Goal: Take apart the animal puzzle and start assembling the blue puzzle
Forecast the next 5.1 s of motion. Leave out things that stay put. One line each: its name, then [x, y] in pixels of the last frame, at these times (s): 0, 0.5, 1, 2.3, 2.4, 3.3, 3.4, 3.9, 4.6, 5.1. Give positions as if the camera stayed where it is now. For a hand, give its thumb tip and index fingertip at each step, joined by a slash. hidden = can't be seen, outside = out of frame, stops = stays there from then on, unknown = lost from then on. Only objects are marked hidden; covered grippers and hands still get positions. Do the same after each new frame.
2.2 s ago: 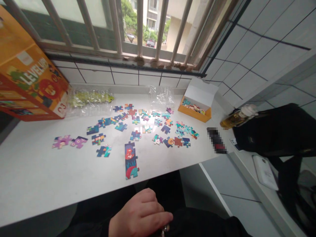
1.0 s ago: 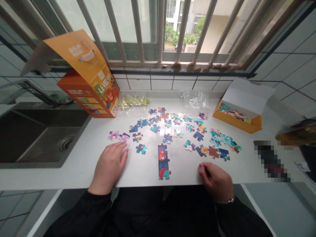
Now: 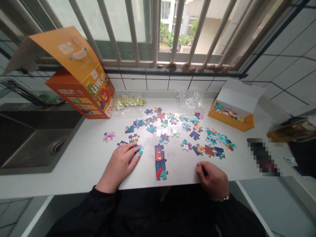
left hand: [139, 155]/[140, 149] [134, 150]/[132, 139] [133, 144]/[128, 134] [136, 145]/[133, 136] stops
right hand: [198, 166]/[198, 168] [199, 165]/[198, 168] [199, 164]/[198, 167] [217, 148]/[219, 141] [225, 143]/[227, 138] [229, 141]/[228, 137] [230, 141]/[229, 136] [226, 143]/[224, 139] stops

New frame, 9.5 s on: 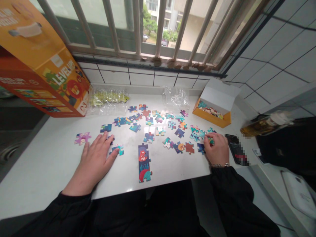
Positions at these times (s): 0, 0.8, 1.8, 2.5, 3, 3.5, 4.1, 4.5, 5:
assembled blue puzzle strip with red figure: [144, 163] [149, 168] stops
dark blue corner puzzle piece: [180, 133] [180, 133] [148, 145] stops
left hand: [116, 148]/[113, 138] [148, 188]/[152, 165] [148, 190]/[153, 167] [149, 190]/[153, 167] [148, 190]/[153, 167] [149, 189]/[152, 167] [149, 190]/[153, 166] [151, 195]/[152, 165] [153, 188]/[150, 161]
right hand: [205, 138]/[205, 137] [180, 136]/[179, 132] [151, 150]/[146, 150] [153, 150]/[149, 149] [152, 149]/[149, 149] [153, 150]/[148, 149] [152, 152]/[146, 152] [154, 150]/[148, 146] [151, 149]/[149, 144]

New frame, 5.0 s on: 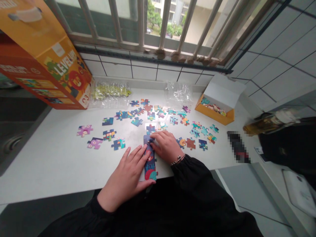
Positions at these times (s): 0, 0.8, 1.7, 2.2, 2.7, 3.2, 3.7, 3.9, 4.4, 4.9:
assembled blue puzzle strip with red figure: [150, 163] [150, 163] [150, 163] [148, 158] [142, 147] [142, 146] [143, 143] stops
dark blue corner puzzle piece: [148, 139] [149, 139] [148, 139] [146, 136] [143, 129] [143, 129] [144, 127] stops
blue patterned puzzle piece: [151, 128] [151, 128] [151, 128] [160, 129] [160, 132] [160, 132] [159, 132] stops
left hand: [153, 181]/[151, 155] [153, 183]/[151, 154] [152, 180]/[154, 154] [149, 174]/[151, 152] [145, 166]/[147, 152] [141, 168]/[140, 172] [141, 168]/[142, 171] [141, 169]/[141, 175] [142, 171]/[141, 178] [142, 174]/[141, 182]
right hand: [152, 143]/[150, 139] [152, 144]/[149, 140] [154, 143]/[149, 138] [161, 136]/[158, 132] [161, 139]/[159, 131] [163, 138]/[161, 130] [162, 138]/[161, 130] [163, 137]/[162, 127] [162, 138]/[159, 129] [162, 139]/[157, 134]

